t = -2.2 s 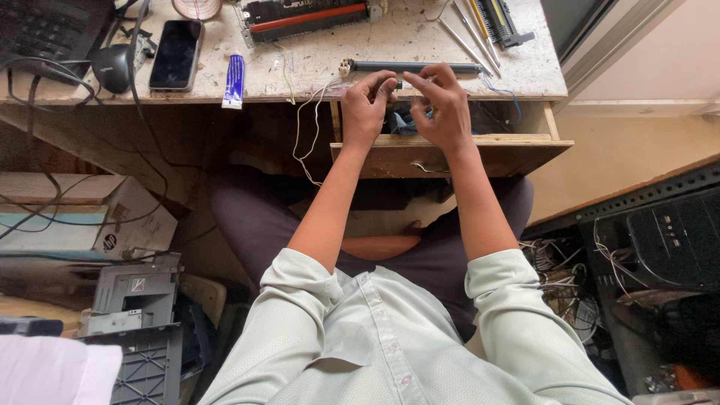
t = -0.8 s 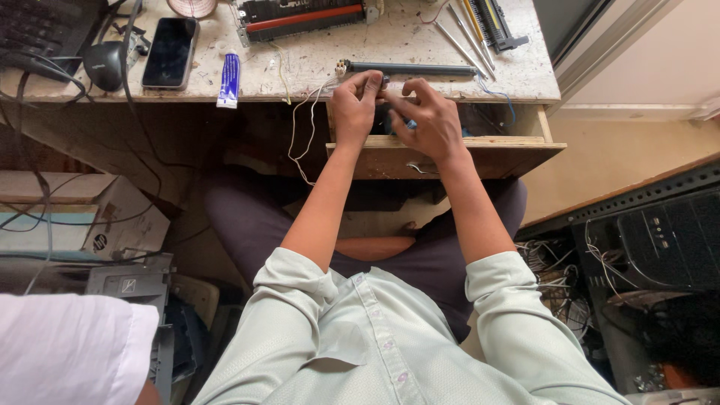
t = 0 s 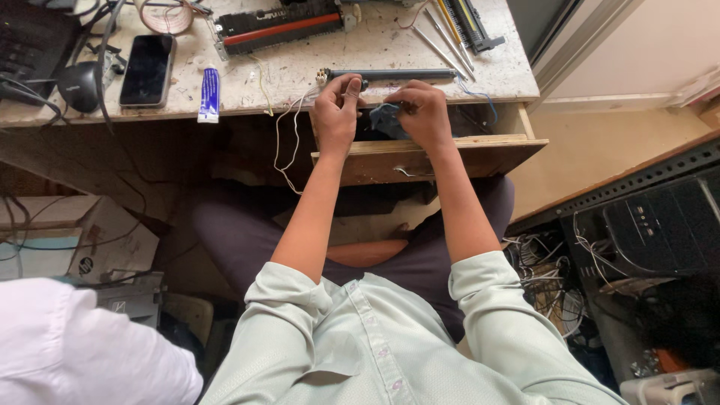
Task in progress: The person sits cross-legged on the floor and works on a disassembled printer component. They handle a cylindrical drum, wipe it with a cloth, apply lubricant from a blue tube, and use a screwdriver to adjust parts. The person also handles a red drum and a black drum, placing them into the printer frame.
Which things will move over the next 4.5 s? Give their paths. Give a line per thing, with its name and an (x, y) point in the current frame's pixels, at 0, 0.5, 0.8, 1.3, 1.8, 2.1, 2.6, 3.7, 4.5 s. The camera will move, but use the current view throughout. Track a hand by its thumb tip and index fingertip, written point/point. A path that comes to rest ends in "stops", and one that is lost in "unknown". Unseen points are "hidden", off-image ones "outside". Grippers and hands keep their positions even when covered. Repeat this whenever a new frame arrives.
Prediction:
dark gray fuser drum with wires: (389, 74) (389, 74) (389, 74) (389, 74) (392, 76) (382, 71) (366, 74) (353, 77) (348, 70)
small black end cap: (363, 84) (378, 94) (385, 101) (388, 109) (461, 72) (464, 67) (451, 54) (428, 71) (427, 80)
left hand: (360, 79)/(362, 78) (374, 89)/(377, 84) (381, 92)/(383, 88) (383, 96)/(379, 97) (416, 89)/(407, 67) (398, 74)/(389, 63) (375, 68)/(371, 66) (384, 78)/(365, 78) (380, 75)/(365, 74)
right hand: (398, 107)/(387, 97) (396, 95)/(397, 86) (387, 107)/(381, 88) (388, 118)/(391, 104) (474, 69)/(459, 83) (474, 69)/(461, 81) (464, 55)/(450, 59) (422, 78)/(426, 66) (413, 89)/(416, 72)

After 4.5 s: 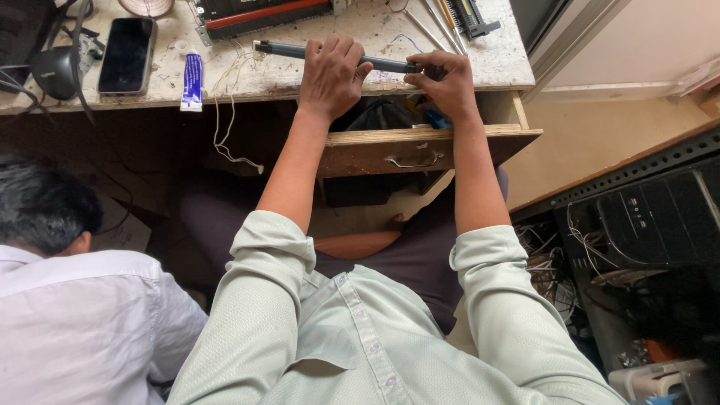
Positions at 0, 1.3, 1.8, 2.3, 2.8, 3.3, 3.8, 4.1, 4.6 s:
small black end cap: (421, 69) (411, 66) (409, 72) (409, 73) (408, 74) (408, 74) (406, 64) stops
right hand: (406, 78)/(409, 61) (405, 76)/(411, 59) (405, 81)/(408, 63) (401, 82)/(406, 64) (402, 83)/(407, 65) (401, 83)/(405, 66) (399, 75)/(407, 56) (412, 62)/(415, 60) (400, 67)/(405, 56)

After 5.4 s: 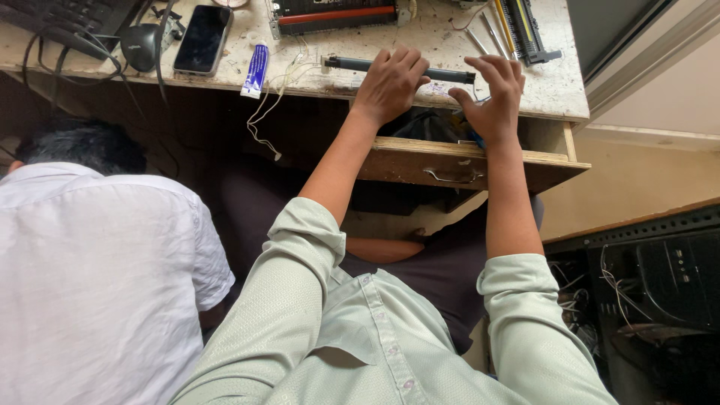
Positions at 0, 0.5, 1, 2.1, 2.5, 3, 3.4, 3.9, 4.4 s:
dark gray fuser drum with wires: (399, 70) (443, 45) (577, 31) (596, 60) (584, 59) (566, 54) (569, 66) stops
small black end cap: (470, 78) hidden hidden (580, 114) (576, 113) (571, 113) stops
black fuser frame: (338, 11) (338, 11) (338, 11) (338, 11) (338, 11) (338, 11) (360, 3) (372, 27) (427, 49)
red roller: (336, 16) (336, 16) (336, 16) (336, 16) (336, 16) (336, 16) (364, 9) (377, 33) (452, 51)
left hand: (427, 77)/(419, 69) (433, 85)/(448, 71) (427, 85)/(434, 80) (419, 78)/(426, 70) (419, 81)/(426, 69) (416, 78)/(420, 68) (328, 41)/outside (324, 49)/(339, 14) (377, 72)/(390, 31)
right hand: (446, 92)/(467, 62) (466, 68)/(478, 59) (554, 85)/(574, 74) (540, 78)/(565, 56) (569, 95)/(583, 73) (563, 88)/(586, 69) (473, 84)/(484, 68) (471, 85)/(486, 68) (478, 80)/(489, 55)

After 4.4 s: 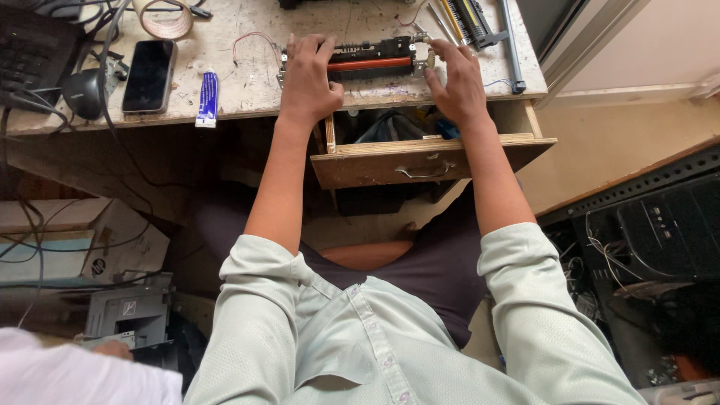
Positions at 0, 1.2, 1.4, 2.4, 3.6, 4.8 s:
red roller: (358, 65) (347, 71) (347, 71) (341, 68) (424, 24) (328, 24)
blue cloth: (391, 126) (391, 126) (391, 126) (391, 126) (381, 128) (357, 68)
left hand: (326, 80)/(331, 36) (282, 81)/(281, 57) (282, 81)/(281, 57) (287, 78)/(279, 54) (369, 130)/(352, 132) (365, 79)/(363, 54)
right hand: (428, 70)/(433, 44) (434, 66)/(440, 54) (436, 63)/(442, 53) (420, 66)/(430, 40) (455, 68)/(459, 62) (382, 106)/(378, 120)

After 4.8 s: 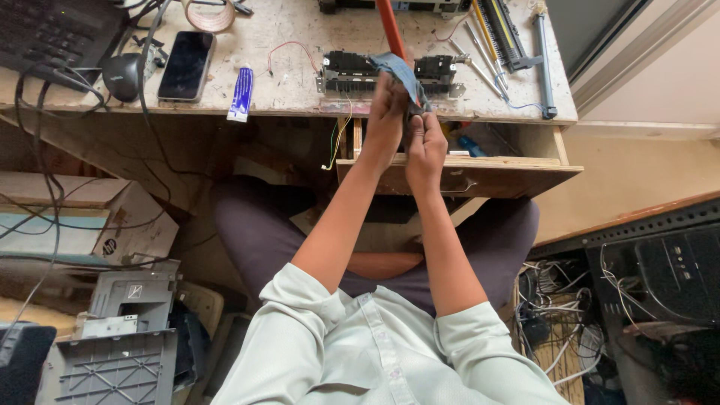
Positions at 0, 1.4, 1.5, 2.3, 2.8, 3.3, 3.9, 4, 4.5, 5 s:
black fuser frame: (387, 74) (387, 74) (387, 74) (387, 74) (387, 74) (387, 74) (387, 74) (387, 74) (400, 72) (392, 56)
red roller: (391, 34) (452, 49) (404, 51) (511, 27) (434, 40) (410, 39) (409, 38) (411, 39) (409, 40) (418, 31)
blue cloth: (399, 77) (427, 81) (431, 79) (406, 83) (440, 84) (371, 87) (379, 117) (383, 118) (350, 56) (427, 60)
left hand: (404, 88)/(404, 63) (411, 90)/(444, 88) (411, 92)/(452, 87) (402, 107)/(403, 85) (447, 123)/(442, 91) (387, 91)/(364, 71) (370, 80)/(357, 71) (367, 82)/(356, 74) (375, 64)/(343, 37) (439, 91)/(417, 41)
right hand: (416, 117)/(410, 130) (471, 127)/(461, 141) (449, 129)/(446, 136) (520, 83)/(509, 100) (472, 87)/(464, 91) (464, 88)/(460, 86) stops

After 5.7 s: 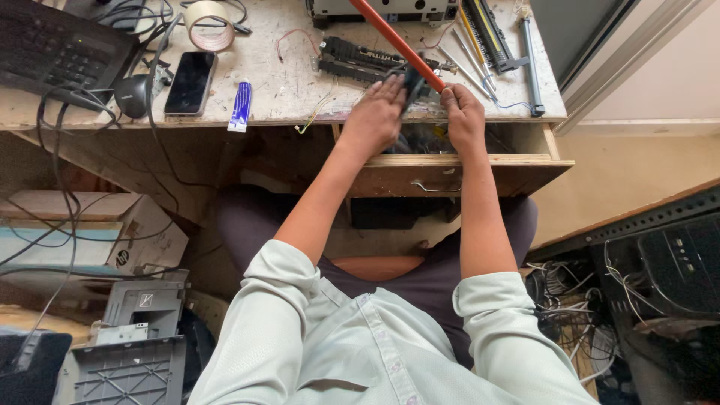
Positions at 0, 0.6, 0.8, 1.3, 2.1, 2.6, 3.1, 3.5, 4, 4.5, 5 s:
black fuser frame: (375, 65) (381, 64) (381, 64) (381, 64) (387, 88) stops
red roller: (394, 39) (398, 44) (409, 42) (451, 34) (417, 35) (394, 86) (391, 90) (393, 88) (388, 92) stops
blue cloth: (409, 88) (421, 104) (438, 120) (405, 145) stops
left hand: (397, 105)/(403, 83) (415, 130)/(414, 111) (430, 141)/(427, 141) (396, 98)/(391, 77) (405, 102)/(399, 87) (292, 67)/(308, 74) (313, 90)/(324, 79) stops
right hand: (445, 88)/(441, 91) (447, 88)/(441, 90) (452, 88)/(444, 93) (472, 82)/(457, 91) (461, 83)/(457, 87) (459, 91)/(460, 84) (456, 91)/(458, 83) (452, 91)/(458, 80) (461, 87)/(476, 78) (469, 90)/(473, 82) (480, 84)/(478, 89)

